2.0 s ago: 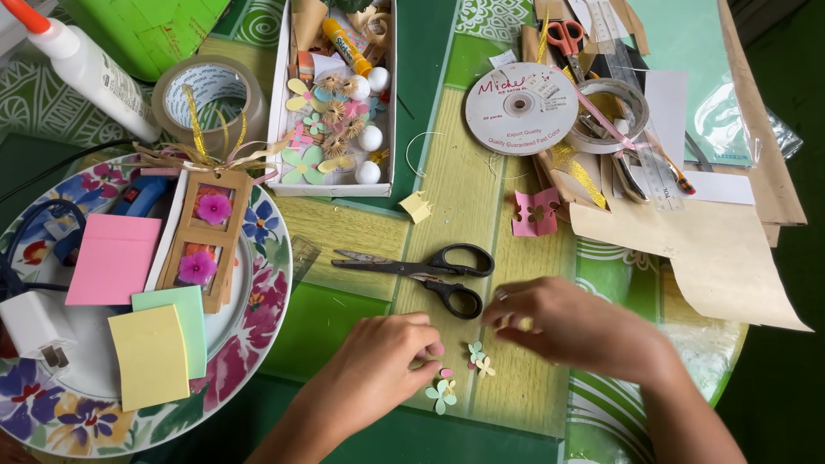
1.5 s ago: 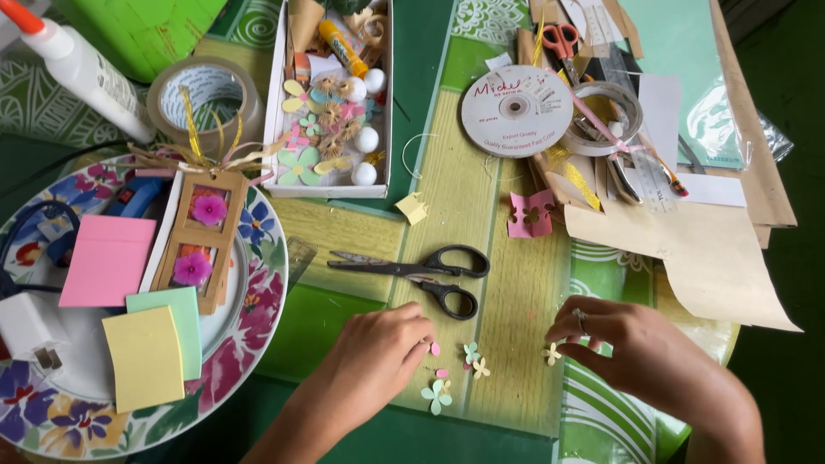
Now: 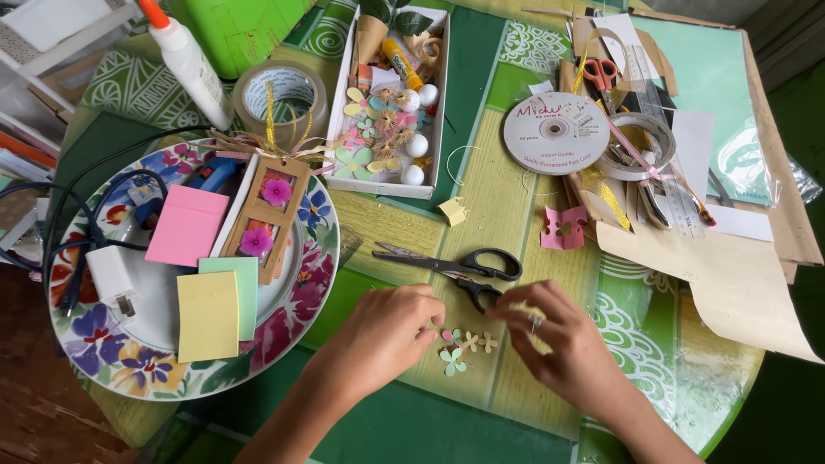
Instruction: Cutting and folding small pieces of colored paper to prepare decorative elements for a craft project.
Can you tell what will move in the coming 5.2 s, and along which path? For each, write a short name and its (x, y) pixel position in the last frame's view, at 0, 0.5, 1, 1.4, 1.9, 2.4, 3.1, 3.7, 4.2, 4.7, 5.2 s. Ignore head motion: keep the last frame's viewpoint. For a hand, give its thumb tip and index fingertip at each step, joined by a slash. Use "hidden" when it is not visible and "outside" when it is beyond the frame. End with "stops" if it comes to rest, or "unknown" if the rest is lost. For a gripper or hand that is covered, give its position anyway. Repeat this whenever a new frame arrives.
black-handled scissors: (454, 268) (467, 271) (471, 236) (492, 237) (567, 152) (545, 207) (472, 363) (515, 254) (554, 213) (589, 220) (552, 259)
yellow sticky note pad: (209, 314) (209, 314) (214, 306) (163, 312) (156, 341) (187, 348) stops
green and blue sticky note pad: (236, 289) (236, 289) (235, 286) (179, 288) (182, 282) (179, 239) (427, 258) (430, 281) (438, 267) (462, 264) (450, 273)
left hand: (428, 329)/(432, 338) (459, 308)/(449, 324) (267, 309)/(180, 272) (187, 316)/(153, 279) (203, 338)/(149, 279) (239, 258)/(186, 229) (419, 252)/(425, 224) (437, 267)/(457, 236) (439, 284)/(431, 242) (418, 287)/(446, 281) (433, 281)/(455, 286)
right hand: (507, 325)/(486, 313) (502, 303)/(505, 270) (498, 252)/(506, 250) (522, 255)/(506, 259) (618, 193)/(551, 191) (495, 268)/(506, 247) (446, 326)/(475, 323) (455, 307)/(475, 286) (482, 253)/(504, 241) (498, 266)/(521, 246) (479, 311)/(489, 281)

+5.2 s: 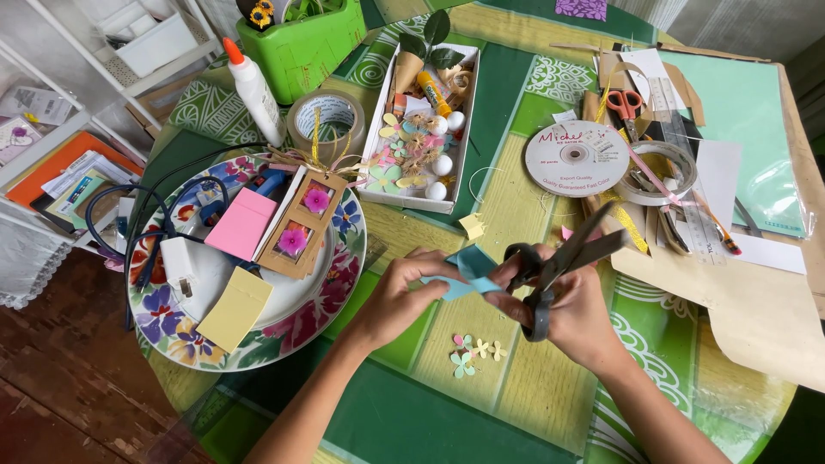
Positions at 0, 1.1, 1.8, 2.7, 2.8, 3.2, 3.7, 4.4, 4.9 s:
black-handled scissors: (557, 264) (521, 298) (526, 299) (515, 293) (513, 292) (506, 286) (514, 284) (483, 275) (483, 275)
green and blue sticky note pad: (464, 275) (417, 252) (415, 266) (423, 269) (426, 270) (437, 286) (252, 252) (246, 267) (246, 267)
small blue paper piece: hidden hidden hidden hidden hidden (457, 246) (243, 244) (461, 284) (479, 304)
left hand: (447, 281)/(467, 286) (407, 251)/(415, 240) (408, 257)/(409, 259) (419, 259)/(423, 260) (425, 268)/(427, 270) (436, 273)/(440, 278) (252, 251)/(247, 260) (444, 282)/(435, 307) (463, 301)/(472, 281)
right hand: (487, 307)/(497, 280) (547, 336)/(529, 337) (557, 335)/(539, 333) (545, 327)/(523, 320) (539, 333)/(515, 318) (532, 315)/(510, 313) (538, 313)/(516, 296) (484, 297)/(479, 290) (494, 289)/(473, 288)

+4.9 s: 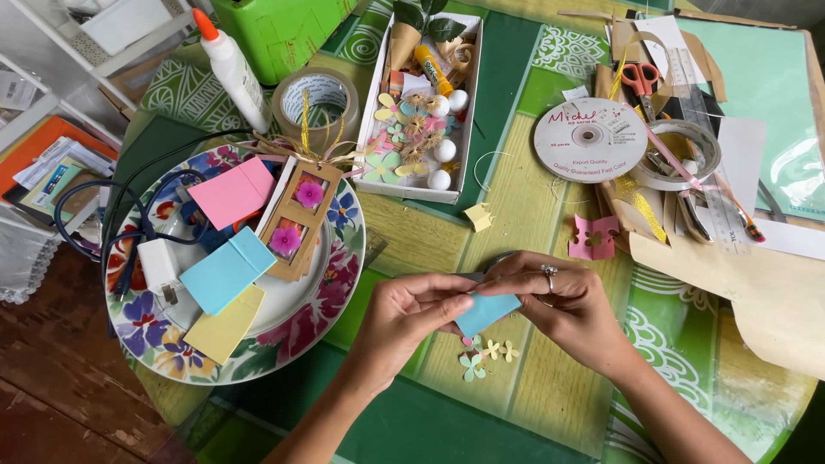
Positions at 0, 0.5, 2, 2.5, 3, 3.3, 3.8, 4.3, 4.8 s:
small blue paper piece: (486, 311) (479, 305) (465, 298) (470, 310) (427, 272) (411, 261) (429, 270) (433, 270) (440, 274)
yellow paper flower: (509, 351) (509, 351) (509, 351) (509, 351) (509, 351) (620, 356) (608, 366) (578, 375) (511, 357)
left hand: (468, 307)/(477, 283) (478, 309)/(484, 285) (467, 293)/(467, 290) (472, 299)/(475, 302) (419, 266)/(424, 270) (402, 251)/(407, 257) (423, 262)/(427, 266) (428, 261)/(431, 268) (433, 264)/(438, 272)
right hand: (502, 294)/(479, 294) (487, 306)/(470, 279) (471, 282)/(467, 276) (473, 289)/(468, 285) (673, 342)/(664, 320) (670, 399)/(621, 355) (615, 382)/(601, 351) (585, 380)/(582, 376) (514, 361)/(510, 347)

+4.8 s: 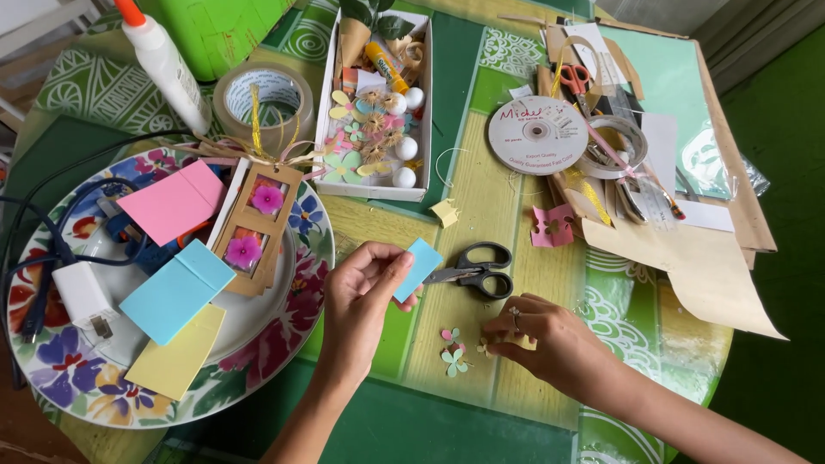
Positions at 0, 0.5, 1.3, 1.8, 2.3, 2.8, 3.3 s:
black-handled scissors: (462, 275) (462, 275) (462, 275) (462, 275) (457, 272) (422, 273) (422, 273)
small blue paper piece: (416, 269) (408, 267) (411, 267) (408, 265) (406, 268) (405, 266) (308, 246)
white ribbon spool: (538, 133) (538, 133) (538, 133) (538, 133) (538, 133) (530, 128) (451, 336)
yellow paper flower: (487, 345) (468, 347) (432, 351) (424, 334) (424, 334) (424, 334) hidden
yellow paper flower: (483, 348) (466, 350) (432, 354) (422, 337) (422, 337) (422, 337) hidden
mint green paper flower: (455, 362) (455, 362) (437, 364) (421, 339) (421, 339) (421, 339) hidden
left hand: (409, 259)/(413, 267) (401, 257)/(407, 267) (402, 257)/(408, 266) (399, 256)/(407, 266) (401, 255)/(406, 265) (400, 255)/(404, 263) (296, 235)/(304, 246)
right hand: (488, 349)/(484, 336) (485, 361)/(479, 356) (443, 365)/(425, 337) (457, 301)/(440, 273) (470, 287)/(458, 261) (538, 168)/(531, 135) (477, 375)/(474, 358)

